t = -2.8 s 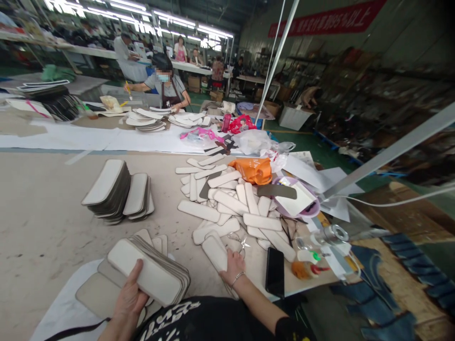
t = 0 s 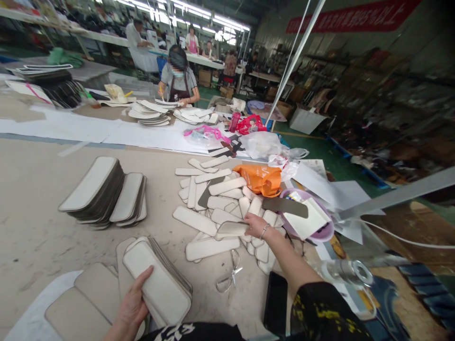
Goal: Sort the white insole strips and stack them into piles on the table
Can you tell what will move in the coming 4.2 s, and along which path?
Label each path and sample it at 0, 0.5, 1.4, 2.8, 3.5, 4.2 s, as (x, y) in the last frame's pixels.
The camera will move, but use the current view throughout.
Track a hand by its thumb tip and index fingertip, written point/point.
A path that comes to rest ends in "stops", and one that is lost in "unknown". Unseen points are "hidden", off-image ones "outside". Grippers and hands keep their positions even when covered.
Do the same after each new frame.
thick stack of white insole strips: (158, 281) (156, 286) (153, 288) (141, 297) (124, 309) (119, 301)
wide white insole strip: (213, 247) (213, 247) (227, 247) (183, 256) (161, 266) hidden
left hand: (157, 271)/(158, 266) (152, 274)/(156, 270) (149, 276)/(154, 275) (134, 288)/(139, 282) (113, 301)/(116, 295) (116, 290)/(120, 281)
right hand: (248, 234)/(244, 229) (260, 233)/(252, 232) (242, 248)/(239, 238) (193, 265)/(194, 259) (176, 275)/(174, 259) unknown

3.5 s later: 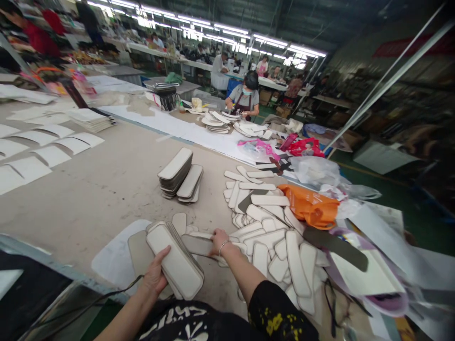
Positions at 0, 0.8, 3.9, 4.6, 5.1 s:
thick stack of white insole strips: (175, 260) (173, 254) (209, 236) (211, 204) (211, 203)
left hand: (171, 251)/(172, 248) (173, 244)/(175, 240) (210, 218)/(211, 211) (207, 209)/(206, 207) unknown

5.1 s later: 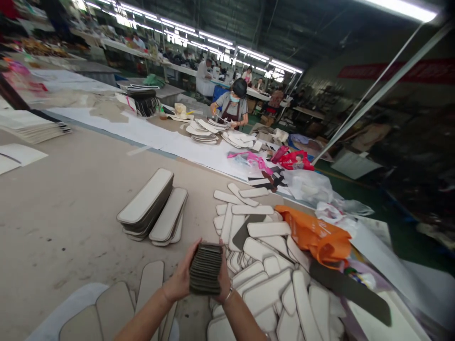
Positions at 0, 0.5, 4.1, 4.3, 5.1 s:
thick stack of white insole strips: (196, 252) (196, 254) hidden (169, 210) (170, 206)

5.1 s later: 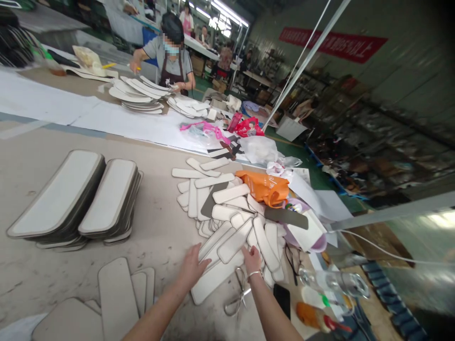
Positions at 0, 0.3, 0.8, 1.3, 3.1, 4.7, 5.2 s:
thin stack of white insole strips: (231, 242) (233, 241) (236, 243) (232, 250) (185, 302) (149, 305) (116, 206)
left hand: (206, 259)/(201, 245) (215, 259)/(210, 241) (220, 246)/(217, 248) (231, 256)/(228, 246) (174, 303)/(171, 290) (125, 298)/(134, 285) (29, 275)/(80, 258)
right hand: (244, 246)/(251, 245) (258, 244)/(267, 236) (253, 239)/(257, 243) (245, 240)/(240, 242) (203, 320)/(196, 307) (153, 339)/(166, 289) (103, 214)/(115, 206)

